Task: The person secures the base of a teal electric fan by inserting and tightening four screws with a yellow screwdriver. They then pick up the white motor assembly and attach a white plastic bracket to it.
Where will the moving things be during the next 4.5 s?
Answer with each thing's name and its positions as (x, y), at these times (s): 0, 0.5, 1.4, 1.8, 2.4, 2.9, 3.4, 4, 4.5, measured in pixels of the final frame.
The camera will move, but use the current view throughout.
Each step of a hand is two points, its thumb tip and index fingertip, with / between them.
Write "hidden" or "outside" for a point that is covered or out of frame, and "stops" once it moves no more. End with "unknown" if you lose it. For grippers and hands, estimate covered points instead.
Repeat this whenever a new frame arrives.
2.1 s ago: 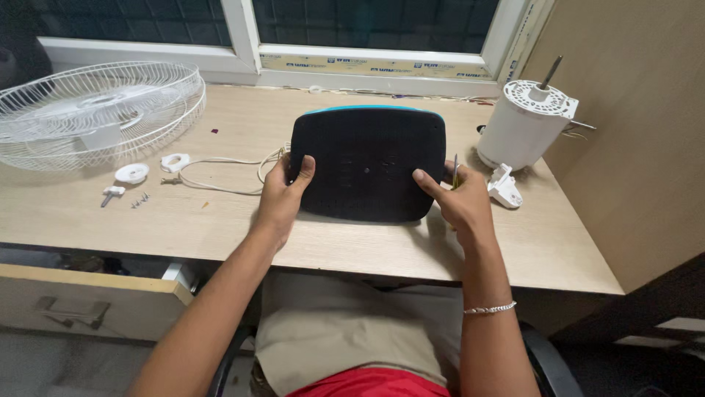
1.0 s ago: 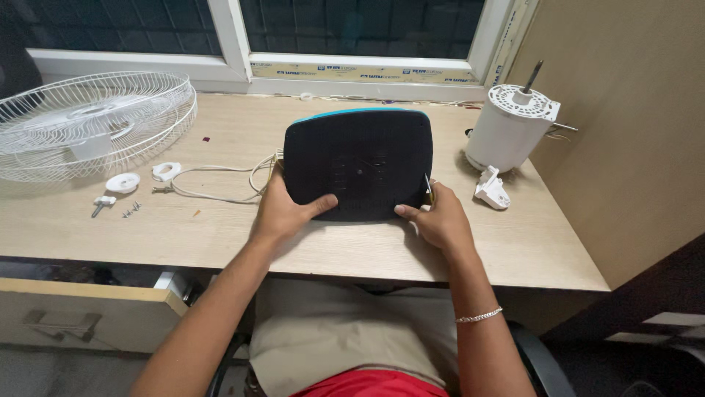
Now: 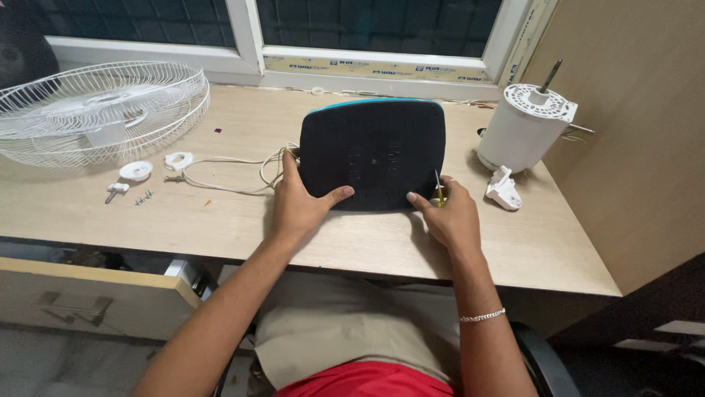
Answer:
teal fan base with black bottom plate: (373, 159) (372, 167) (374, 175) (374, 174) (372, 162) stops
yellow screwdriver: (439, 192) (451, 186) (456, 179) (454, 183) (455, 185) (461, 185) (465, 195) (459, 208) (459, 208)
left hand: (355, 189)/(309, 155) (323, 163)/(314, 161) (331, 165)/(322, 162) (331, 167)/(322, 163) (334, 173)/(305, 158) (326, 175)/(284, 160) (333, 195)/(313, 200) (219, 203)/(205, 196) (137, 198)/(123, 191)
right hand: (409, 198)/(439, 182) (433, 171)/(440, 170) (443, 158)/(439, 196) (440, 161)/(438, 192) (434, 180)/(448, 156) (448, 206)/(462, 171) (443, 209)/(452, 189) (257, 216)/(257, 209) (189, 225)/(181, 218)

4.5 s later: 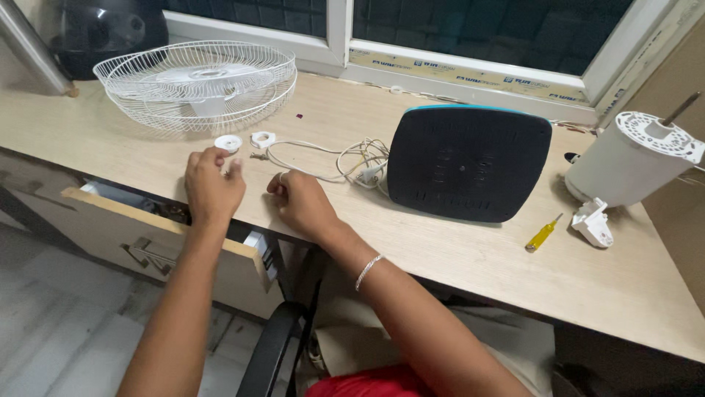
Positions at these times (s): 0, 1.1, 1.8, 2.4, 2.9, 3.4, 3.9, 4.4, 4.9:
teal fan base with black bottom plate: (464, 165) (464, 165) (464, 165) (464, 165) (468, 164) (477, 163) stops
small metal screw: hidden hidden (403, 154) (416, 169) (426, 163) (440, 148) (435, 137) stops
left hand: (235, 166)/(225, 157) (295, 172)/(290, 169) (400, 155)/(406, 144) (406, 168)/(401, 152) (420, 142)/(421, 107) (433, 162)/(427, 120) (442, 167)/(427, 124) (449, 172)/(429, 127) (440, 159)/(426, 125)
right hand: (278, 199)/(272, 191) (331, 216)/(331, 210) (408, 167)/(406, 156) (420, 172)/(420, 167) (430, 168)/(430, 159) (445, 152)/(446, 145) (440, 137)/(442, 133) (434, 131)/(437, 136) (499, 184)/(526, 181)

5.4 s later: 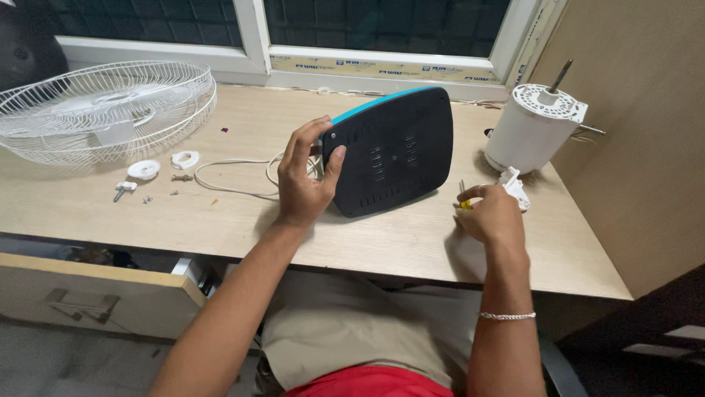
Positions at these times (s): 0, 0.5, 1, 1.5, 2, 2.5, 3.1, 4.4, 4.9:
teal fan base with black bottom plate: (392, 153) (380, 159) (378, 158) (379, 158) (378, 158) (378, 156) (378, 157) (388, 150) (388, 148)
yellow screwdriver: (467, 204) (441, 95) (361, 128) (344, 138) (336, 146) (331, 144) (330, 144) (357, 139) (357, 140)
small metal screw: (334, 136) (315, 137) (322, 140) (319, 139) (316, 139) (315, 137) hidden (333, 135) (332, 135)
left hand: (343, 148)/(329, 125) (324, 144)/(317, 131) (327, 138)/(314, 133) (324, 141)/(314, 133) (322, 141)/(315, 134) (322, 141)/(309, 132) (323, 141)/(316, 134) (347, 150)/(328, 122) (344, 150)/(327, 123)
right hand: (457, 218)/(461, 203) (433, 117)/(438, 90) (355, 127)/(374, 97) (340, 139)/(344, 121) (329, 151)/(333, 125) (332, 153)/(329, 129) (326, 146)/(334, 130) (348, 138)/(362, 118) (349, 138)/(365, 112)

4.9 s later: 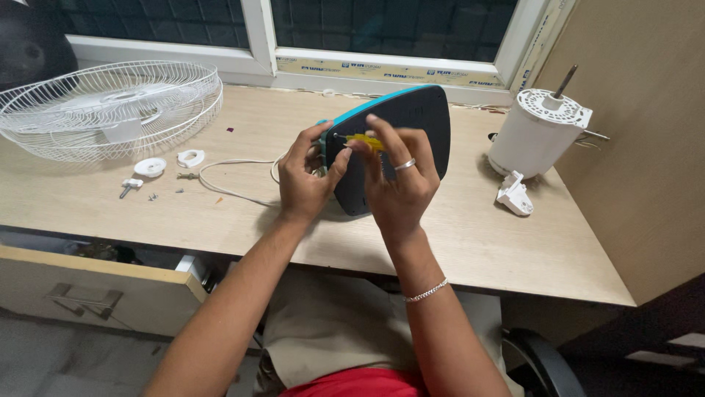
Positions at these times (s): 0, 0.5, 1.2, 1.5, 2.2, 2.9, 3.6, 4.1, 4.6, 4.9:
right hand: (353, 139)/(370, 114) (355, 137)/(364, 115) (361, 133)/(364, 122) (362, 134)/(366, 111) (362, 134)/(373, 123) (352, 134)/(370, 111) (350, 143)/(364, 123) (345, 140)/(364, 140) (384, 122)/(408, 112) (436, 144)/(456, 134)

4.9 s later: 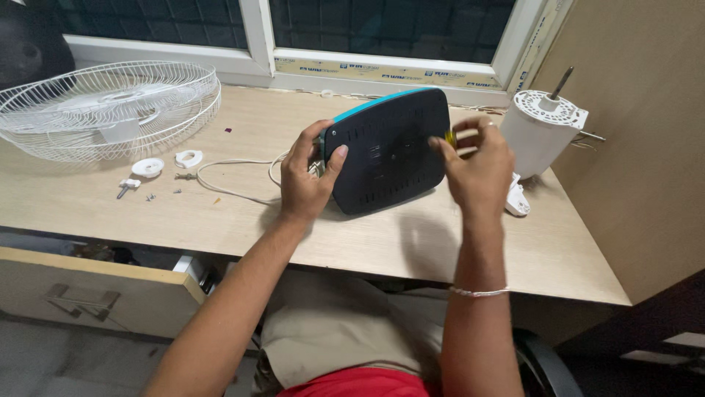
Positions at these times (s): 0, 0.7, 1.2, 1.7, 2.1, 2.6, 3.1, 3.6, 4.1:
teal fan base with black bottom plate: (390, 152) (387, 153) (388, 153) (388, 154) (382, 153) (375, 157) stops
yellow screwdriver: (449, 140) (469, 197) (487, 225) stops
left hand: (346, 149)/(331, 123) (334, 142)/(329, 119) (327, 141)/(327, 119) (346, 150)/(327, 115) (340, 151)/(316, 109) (324, 149)/(316, 140) (344, 171)/(346, 163) (308, 177)/(311, 170) (157, 198)/(156, 188)
right hand: (434, 144)/(455, 133) (452, 208)/(463, 202) (421, 177)/(460, 153) (397, 175)/(453, 153) (395, 179)/(447, 160) (400, 148)/(413, 138) (351, 166)/(349, 159) (317, 172)/(315, 166) (240, 242)/(210, 208)

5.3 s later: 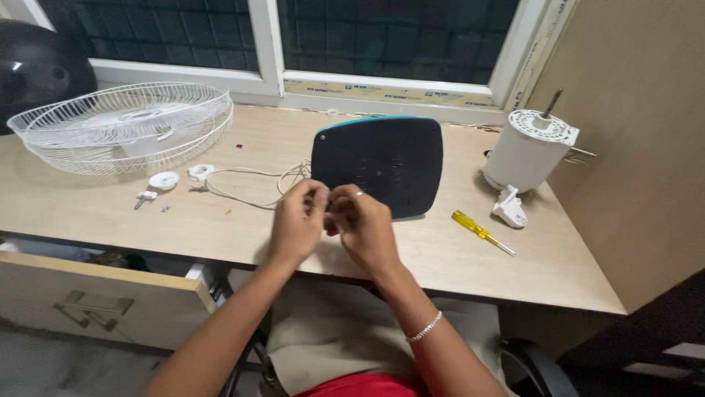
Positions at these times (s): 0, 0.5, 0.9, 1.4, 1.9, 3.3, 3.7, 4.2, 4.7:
teal fan base with black bottom plate: (379, 170) (379, 170) (379, 170) (384, 174) (386, 174) (390, 173) (401, 174) stops
small metal screw: (327, 212) (373, 221) (352, 235) (352, 235) (352, 235) (357, 224) stops
left hand: (323, 189)/(326, 194) (368, 212)/(363, 217) (329, 200)/(328, 203) (323, 202)/(318, 190) (330, 204)/(328, 195) (335, 205)/(331, 196) (346, 214)/(338, 200) stops
right hand: (335, 213)/(331, 200) (376, 222)/(375, 210) (372, 226)/(371, 217) (360, 241)/(352, 233) (357, 244)/(351, 234) (357, 227)/(356, 223) (359, 224)/(361, 221) (358, 225)/(363, 222) (358, 222)/(367, 222)

